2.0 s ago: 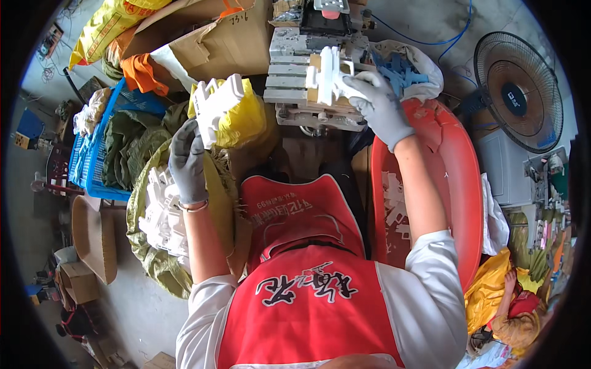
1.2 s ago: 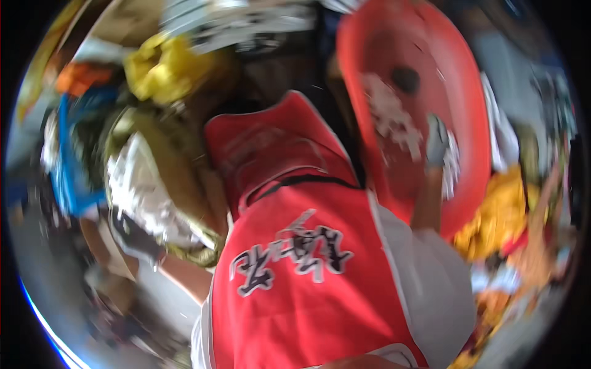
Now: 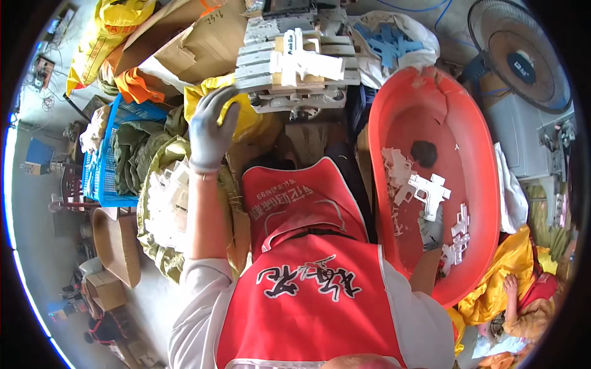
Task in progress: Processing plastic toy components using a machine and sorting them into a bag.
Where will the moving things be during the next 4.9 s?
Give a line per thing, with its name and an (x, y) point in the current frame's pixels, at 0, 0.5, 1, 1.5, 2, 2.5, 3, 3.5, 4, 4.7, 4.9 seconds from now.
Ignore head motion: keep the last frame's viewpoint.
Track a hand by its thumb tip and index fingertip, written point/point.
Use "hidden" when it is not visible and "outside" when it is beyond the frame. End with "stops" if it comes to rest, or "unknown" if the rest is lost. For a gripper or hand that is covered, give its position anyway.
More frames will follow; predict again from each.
white plastic toy gun: (305, 62) (288, 47) (198, 114) (156, 195) hidden hidden hidden hidden hidden hidden hidden
white plastic toy gun: (429, 193) (417, 103) (298, 59) (305, 61) (305, 61) (305, 61) (305, 61) (301, 54) (183, 112) (175, 143) (156, 172)
white plastic toy gun: (405, 189) (405, 189) (405, 189) (405, 189) (405, 189) (405, 189) (403, 199) (414, 170) (303, 60) (300, 64) (300, 64)
white plastic toy gun: hidden hidden hidden hidden hidden hidden hidden hidden (390, 180) (406, 177) (417, 182)
left hand: (235, 105)/(234, 90) (258, 68)/(255, 52) (187, 140)/(183, 129) (154, 218)/(145, 211) (160, 193)/(157, 185) (169, 190)/(168, 183) (237, 106)/(238, 92) (274, 68)/(275, 48) (175, 137)/(170, 126) (157, 177)/(154, 164) (149, 203)/(142, 193)
right hand: (442, 206)/(430, 200) (423, 133)/(422, 115) (330, 73)/(314, 55) (410, 154)/(406, 146) (425, 200)/(426, 196) (413, 202)/(420, 191) (408, 210)/(408, 205) (428, 184)/(421, 178) (334, 76)/(323, 52) (417, 182)/(423, 173) (427, 181)/(421, 178)

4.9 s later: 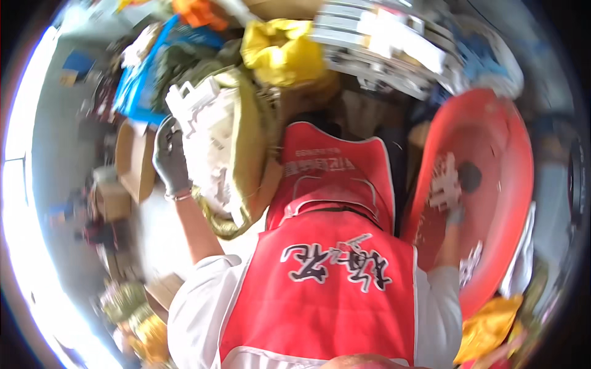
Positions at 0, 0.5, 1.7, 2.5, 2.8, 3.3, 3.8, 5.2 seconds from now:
white plastic toy gun: (397, 39) (397, 39) (290, 19) hidden hidden hidden hidden hidden
white plastic toy gun: (447, 193) (441, 198) (400, 31) (395, 35) (395, 35) (395, 35) (395, 35) (259, 62)
white plastic toy gun: hidden (445, 169) (445, 169) (445, 169) (446, 169) (453, 196) (459, 214) (396, 31)
left hand: (176, 134)/(170, 123) (181, 130)/(174, 120) (262, 40)/(261, 29) (164, 163)/(160, 156) (173, 139)/(169, 129) (200, 131)/(198, 121) (258, 91)/(260, 78) (231, 94)/(225, 81)
right hand: (457, 196)/(452, 190) (437, 211)/(440, 205) (422, 57)/(417, 29) (463, 191)/(465, 187) (446, 170)/(453, 165) (455, 195)/(455, 192) (447, 222)/(456, 225) (424, 63)/(417, 31)

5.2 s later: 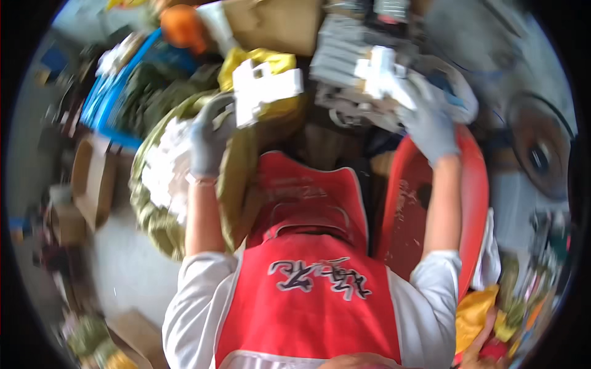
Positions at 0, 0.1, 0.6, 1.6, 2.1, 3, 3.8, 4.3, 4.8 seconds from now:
white plastic toy gun: (260, 89) (249, 96) (174, 163) hidden hidden hidden hidden hidden hidden
green woven sack of white parts: (189, 175) (189, 175) (207, 177) (203, 186) (193, 178) (202, 180) (175, 167) stops
left hand: (233, 115)/(230, 101) (224, 126)/(217, 109) (146, 192)/(140, 184) (118, 209)/(118, 205) (198, 99)/(200, 95) (144, 195)/(145, 191) (274, 127)/(276, 126) (262, 121)/(264, 121) (210, 122)/(214, 122)
right hand: (406, 106)/(404, 80) (426, 119)/(432, 98) (368, 160)/(362, 146) (245, 100)/(241, 100) (380, 112)/(384, 99) (254, 160)/(247, 145) (396, 245)/(402, 244) (410, 238)/(416, 243) (399, 187)/(404, 186)

